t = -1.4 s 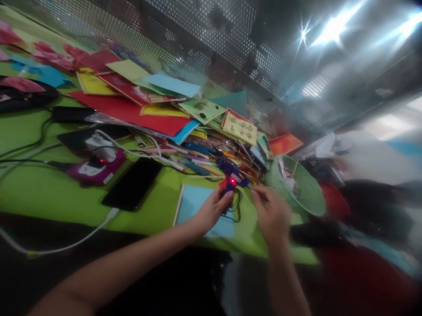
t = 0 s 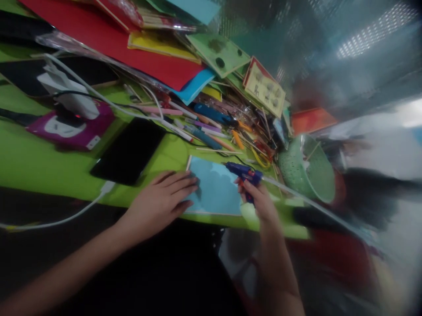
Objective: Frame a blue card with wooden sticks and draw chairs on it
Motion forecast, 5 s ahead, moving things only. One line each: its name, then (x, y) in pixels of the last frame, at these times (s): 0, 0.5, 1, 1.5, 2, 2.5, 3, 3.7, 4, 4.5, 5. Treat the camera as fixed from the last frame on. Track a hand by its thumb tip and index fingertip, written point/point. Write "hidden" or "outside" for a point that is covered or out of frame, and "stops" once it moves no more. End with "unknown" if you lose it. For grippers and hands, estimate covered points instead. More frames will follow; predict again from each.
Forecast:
blue hot glue gun: (247, 176) (244, 176) (243, 176) (247, 179) (245, 177) (246, 178) (245, 178) (252, 180) (250, 179) (253, 180) (257, 182)
right hand: (242, 180)/(236, 184) (239, 180)/(235, 187) (238, 179)/(235, 188) (242, 181)/(240, 189) (240, 180)/(238, 191) (242, 181)/(241, 191) (241, 180)/(241, 192) (247, 182)/(246, 194) (245, 181)/(244, 193) (247, 183)/(248, 193) (252, 184)/(251, 196)

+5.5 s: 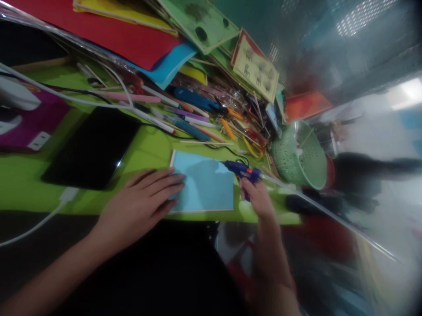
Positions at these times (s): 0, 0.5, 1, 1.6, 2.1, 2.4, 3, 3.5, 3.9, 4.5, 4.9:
blue hot glue gun: (245, 173) (244, 174) (254, 176) (250, 175) (245, 174) (255, 177) (253, 176) (256, 177) (254, 177) (250, 175) (245, 174)
right hand: (239, 177)/(241, 189) (239, 177)/(241, 189) (249, 179)/(249, 191) (244, 178)/(246, 190) (240, 178)/(242, 190) (251, 180)/(251, 193) (248, 180)/(249, 194) (250, 179)/(251, 193) (249, 179)/(250, 193) (245, 179)/(246, 191) (240, 178)/(241, 190)

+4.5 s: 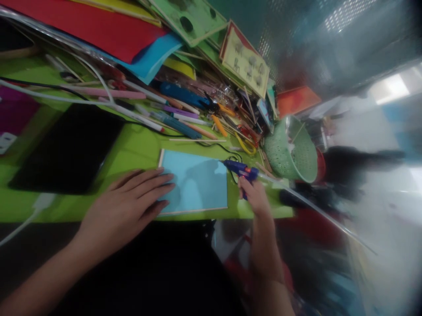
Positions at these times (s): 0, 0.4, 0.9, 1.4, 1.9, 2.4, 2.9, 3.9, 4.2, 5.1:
blue hot glue gun: (243, 172) (237, 170) (247, 174) (247, 173) (248, 174) (241, 172) (268, 180) (261, 180) stops
long thin wooden stick: (198, 140) (198, 140) (198, 140) (198, 140) (198, 140) (198, 140) (198, 140) (198, 140) (193, 141) (213, 116)
left hand: (167, 202)/(175, 186) (168, 203)/(176, 187) (166, 203)/(176, 187) (167, 203)/(175, 186) (168, 203)/(176, 187) (168, 202)/(176, 187) (161, 204)/(174, 185) (166, 195)/(174, 178) (162, 178)/(166, 163) (167, 173)/(172, 155)
right hand: (238, 176)/(239, 188) (233, 175)/(235, 187) (241, 177)/(243, 190) (242, 176)/(243, 190) (242, 176)/(243, 190) (237, 175)/(237, 187) (274, 177)/(260, 186) (217, 142)/(210, 140) (211, 140)/(208, 142) (216, 136)/(218, 137)

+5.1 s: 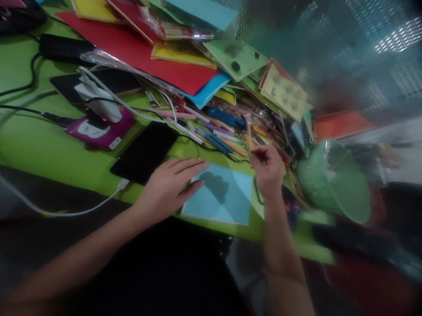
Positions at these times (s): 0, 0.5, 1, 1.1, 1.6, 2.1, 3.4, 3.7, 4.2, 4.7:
long thin wooden stick: (250, 136) (259, 154) (230, 166) (227, 165) (222, 166) (222, 165) (225, 169) stops
left hand: (204, 179)/(209, 165) (223, 162)/(223, 167) (207, 164)/(205, 163) (201, 168)/(201, 166) (198, 180)/(203, 173) (198, 180)/(204, 173) (196, 178)/(207, 169) (195, 177)/(206, 167) stops
right hand: (249, 153)/(250, 154) (264, 159)/(266, 157) (238, 167)/(234, 168) (236, 166)/(232, 168) (226, 167)/(222, 168) (226, 167)/(221, 169) (241, 163)/(235, 162) (275, 174)/(269, 170) (257, 183)/(250, 176) (255, 184)/(247, 177)

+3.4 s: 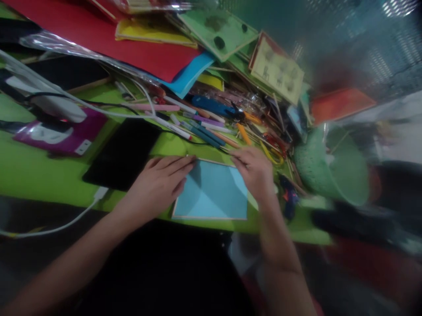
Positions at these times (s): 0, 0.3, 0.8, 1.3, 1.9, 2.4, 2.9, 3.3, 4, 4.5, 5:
left hand: (185, 177)/(197, 165) (184, 175)/(196, 163) (184, 175)/(194, 162) (184, 175)/(193, 164) (187, 177)/(194, 163) (185, 174)/(192, 159) (186, 172)/(191, 157) (187, 173)/(191, 158) (182, 172)/(187, 158) (187, 177)/(194, 160) (193, 182)/(201, 162)
right hand: (234, 156)/(227, 156) (271, 165)/(264, 161) (253, 175)/(245, 168) (250, 177)/(242, 169) (247, 178)/(242, 170) (250, 176)/(246, 168) (218, 177)/(213, 163) (213, 178)/(209, 163) (195, 174)/(190, 158) (227, 172)/(221, 158) (247, 181)/(243, 168)

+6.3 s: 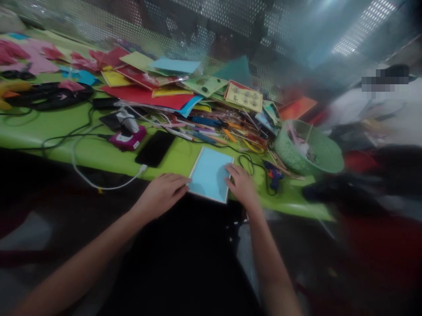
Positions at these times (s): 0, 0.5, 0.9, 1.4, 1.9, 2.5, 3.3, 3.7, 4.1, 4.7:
long thin wooden stick: (194, 168) (193, 165) (193, 159) stops
thin wooden stick: hidden hidden hidden hidden (247, 140) (215, 148) (217, 152) (217, 152) (216, 148) (229, 146)
left hand: (187, 186)/(192, 181) (198, 164)/(203, 153) (198, 164)/(203, 154) (199, 169)/(203, 160) (200, 146)/(204, 142) (193, 145)/(196, 146) (202, 147)/(201, 151) (201, 147)/(201, 152) (201, 145)/(203, 143) (225, 146)/(226, 149)
right hand: (226, 177)/(224, 166) (230, 168)/(228, 160) (230, 170)/(228, 161) (251, 142)/(247, 139) (255, 143)/(253, 143) (237, 151)/(235, 154) (234, 155)/(231, 156) (233, 155)/(231, 156) (233, 152)/(232, 154) (229, 148)/(229, 150)

